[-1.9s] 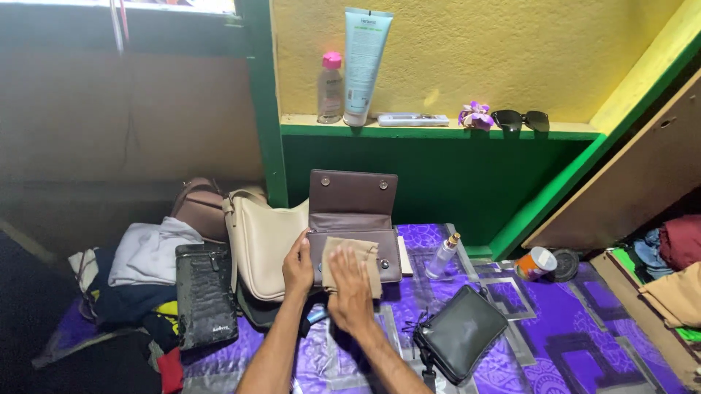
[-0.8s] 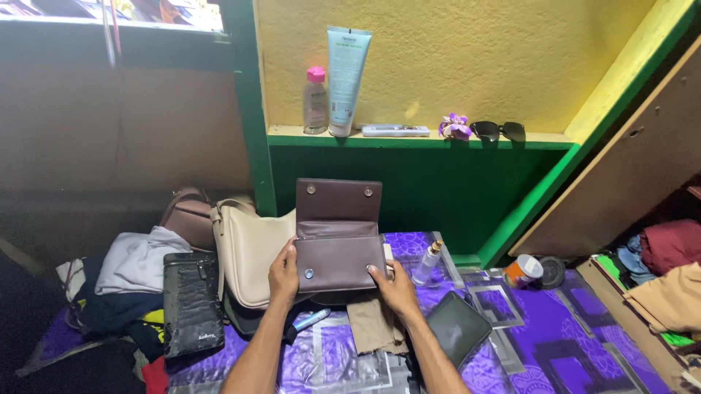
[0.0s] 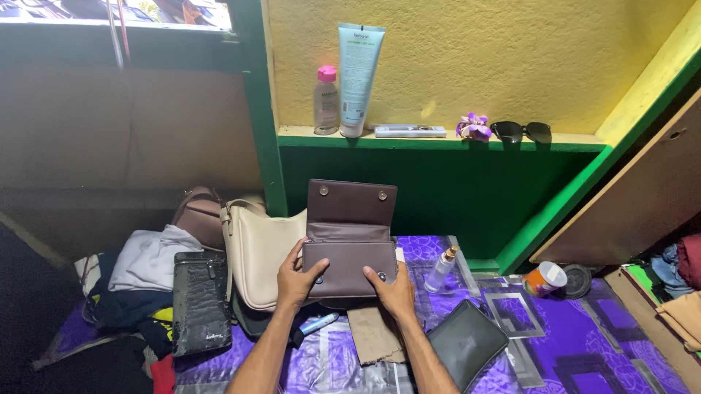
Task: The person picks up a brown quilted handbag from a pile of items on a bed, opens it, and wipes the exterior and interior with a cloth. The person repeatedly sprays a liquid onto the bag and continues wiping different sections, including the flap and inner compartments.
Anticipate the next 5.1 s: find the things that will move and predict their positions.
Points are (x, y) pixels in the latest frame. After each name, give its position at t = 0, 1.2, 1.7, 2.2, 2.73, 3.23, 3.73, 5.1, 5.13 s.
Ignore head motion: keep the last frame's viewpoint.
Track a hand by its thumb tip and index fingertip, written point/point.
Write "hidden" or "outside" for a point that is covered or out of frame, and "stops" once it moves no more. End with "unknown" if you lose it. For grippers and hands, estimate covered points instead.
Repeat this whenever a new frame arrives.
brown quilted handbag: (349, 241) (349, 238) (359, 230) (361, 237) (370, 242) (366, 247) (366, 263) (359, 250) (359, 250)
left hand: (327, 262)/(306, 237) (328, 259)/(312, 242) (330, 249)/(315, 230) (324, 248)/(308, 243) (335, 291)/(322, 263) (341, 303)/(334, 253) (311, 288)/(320, 253) (345, 303)/(324, 225) (345, 303)/(324, 224)
right hand: (363, 270)/(384, 265) (381, 209)/(398, 203) (403, 196)/(401, 201) (404, 210)/(406, 210) (411, 210)/(411, 211) (405, 215)/(426, 212) (383, 297)/(410, 286) (421, 202)/(412, 203) (423, 201)/(415, 201)

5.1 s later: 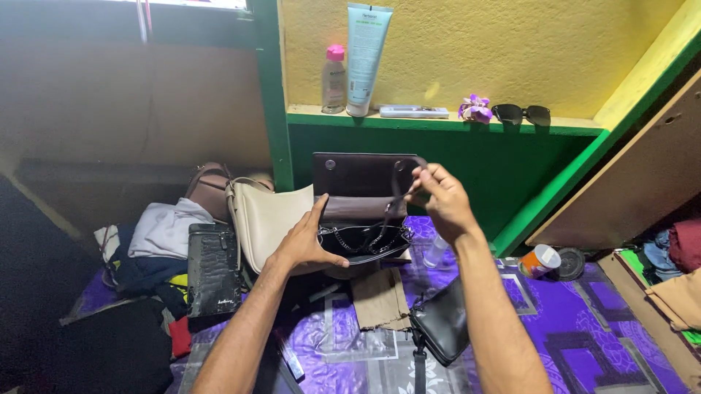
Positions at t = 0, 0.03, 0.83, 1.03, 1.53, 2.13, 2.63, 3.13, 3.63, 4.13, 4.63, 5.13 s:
right hand: (423, 171)/(415, 172) (425, 169)/(417, 170) (369, 211)/(355, 199) (368, 214)/(355, 199) (340, 241)/(339, 233) (333, 236)/(335, 232) (386, 216)/(383, 212) (405, 231)/(399, 224) (414, 203)/(413, 193) (411, 200)/(407, 192) (411, 225)/(409, 227) (411, 228)/(408, 218)

